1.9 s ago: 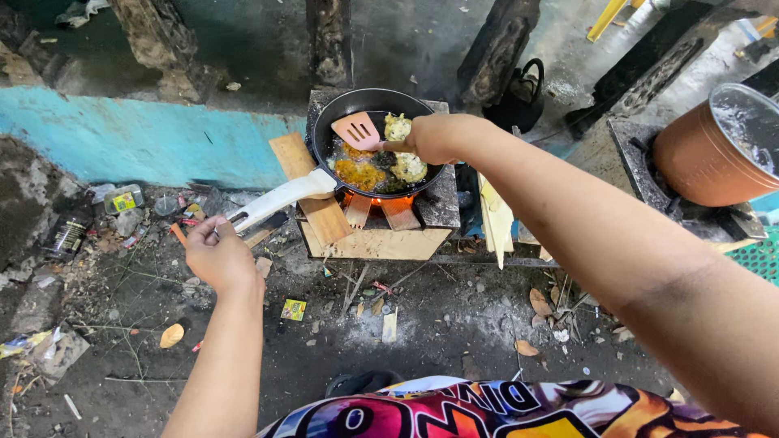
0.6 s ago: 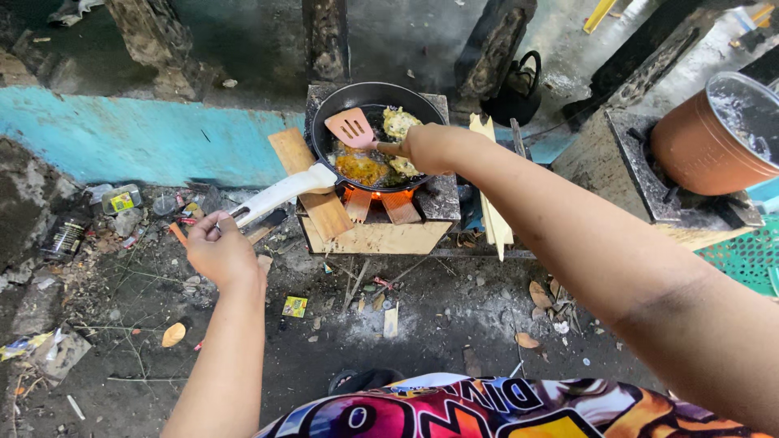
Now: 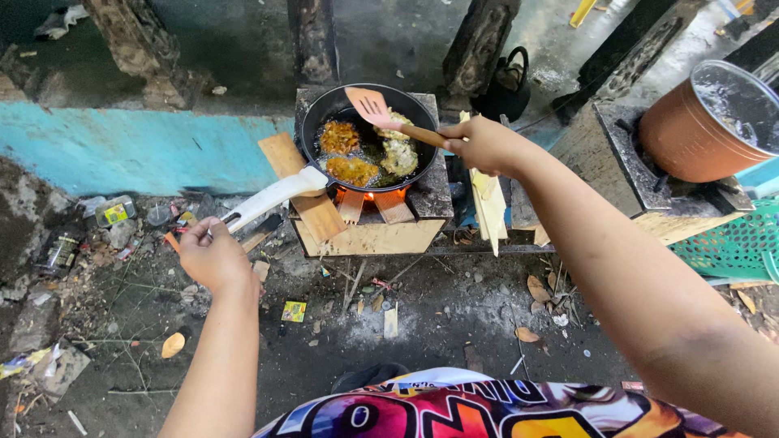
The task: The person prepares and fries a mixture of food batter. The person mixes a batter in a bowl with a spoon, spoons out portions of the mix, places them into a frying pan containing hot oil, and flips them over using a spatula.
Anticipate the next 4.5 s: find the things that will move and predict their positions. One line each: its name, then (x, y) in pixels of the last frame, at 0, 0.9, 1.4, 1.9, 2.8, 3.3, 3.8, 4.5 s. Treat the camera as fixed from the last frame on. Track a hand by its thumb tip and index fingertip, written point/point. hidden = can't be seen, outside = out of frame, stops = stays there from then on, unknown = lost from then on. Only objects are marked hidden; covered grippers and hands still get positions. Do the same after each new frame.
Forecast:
pink slotted spatula with wooden handle: (399, 127) (439, 118) (442, 132) (434, 126) (370, 117) (370, 101) (393, 103) (408, 117)
round batter fritter: (397, 123) (397, 123) (377, 134) (364, 125) (349, 134) (357, 130) (380, 129) (389, 137)
right hand: (448, 147)/(438, 133) (472, 170)/(459, 141) (480, 167)/(467, 153) (479, 169)/(471, 148) (450, 134)/(412, 120) (450, 108)/(412, 100) (477, 102)/(437, 99) (490, 125)/(453, 118)

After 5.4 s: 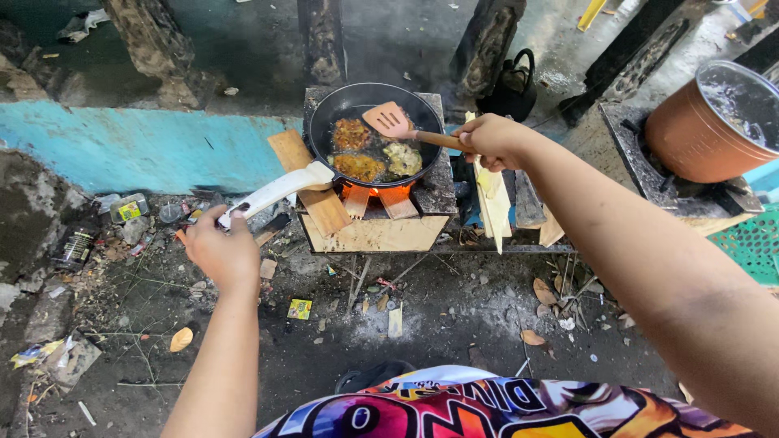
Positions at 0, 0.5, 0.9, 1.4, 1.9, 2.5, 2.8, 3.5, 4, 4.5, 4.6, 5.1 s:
pink slotted spatula with wooden handle: (416, 135) (417, 131) (423, 143) (420, 140) (417, 143) (408, 124) (398, 134) (399, 138) (407, 140) (406, 147) stops
left hand: (237, 214)/(220, 209) (255, 214)/(236, 204) (254, 221)/(236, 217) (256, 223)/(239, 223) (248, 218)/(228, 218) (246, 220)/(227, 219) (245, 220)/(227, 220) (243, 222)/(225, 222) stops
right hand: (463, 137)/(451, 136) (460, 143)/(443, 133) (465, 155)/(451, 146) (468, 150)/(452, 142) (462, 151)/(440, 143) (455, 134)/(441, 121) (439, 148)/(423, 134) (443, 154)/(425, 145) (452, 156)/(433, 139) (451, 164)/(434, 156) (451, 166)/(437, 159) (451, 169)/(431, 154)

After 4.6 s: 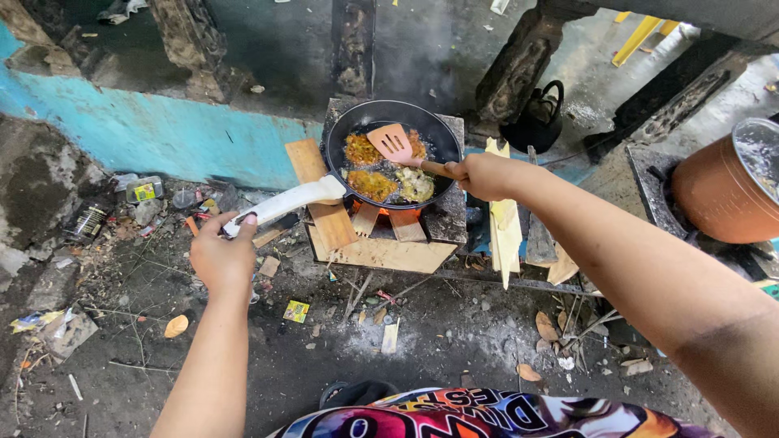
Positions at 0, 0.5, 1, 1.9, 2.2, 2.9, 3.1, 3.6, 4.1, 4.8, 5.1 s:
pink slotted spatula with wooden handle: (420, 163) (420, 164) (433, 146) (433, 160) (427, 149) (419, 163) (420, 161) (420, 158) (421, 148) (423, 154) (433, 150)
right hand: (462, 185)/(449, 177) (463, 188)/(444, 171) (478, 171)/(463, 149) (474, 187)/(455, 170) (467, 168)/(452, 153) (460, 186)/(442, 170) (461, 185)/(448, 176) (460, 174)/(445, 161) (466, 165)/(450, 148) (467, 172)/(447, 157) (483, 164)/(464, 147)

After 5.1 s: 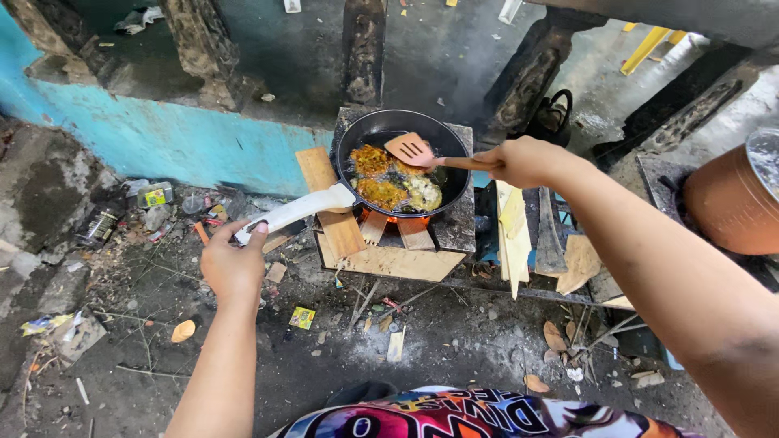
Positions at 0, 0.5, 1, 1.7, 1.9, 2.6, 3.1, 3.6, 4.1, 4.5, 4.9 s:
pink slotted spatula with wooden handle: (443, 161) (435, 162) (435, 161) (443, 177) (442, 175) (432, 175) (433, 168) (439, 166) (462, 147) (486, 154) (488, 166)
left hand: (264, 227)/(245, 224) (263, 227)/(245, 223) (261, 227)/(244, 221) (260, 225)/(244, 222) (259, 224)/(242, 220) (262, 225)/(244, 221) (263, 226)/(246, 222) (263, 225)/(246, 221) (259, 225)/(238, 219) (257, 225)/(227, 222) (254, 227)/(226, 221)
right hand: (493, 176)/(474, 158) (479, 173)/(461, 166) (479, 172)/(461, 163) (484, 207)/(467, 187) (485, 205)/(465, 183) (474, 197)/(455, 178) (472, 190)/(460, 173) (481, 182)/(462, 169) (520, 166)/(494, 147) (557, 176)/(524, 152) (553, 192)/(529, 165)

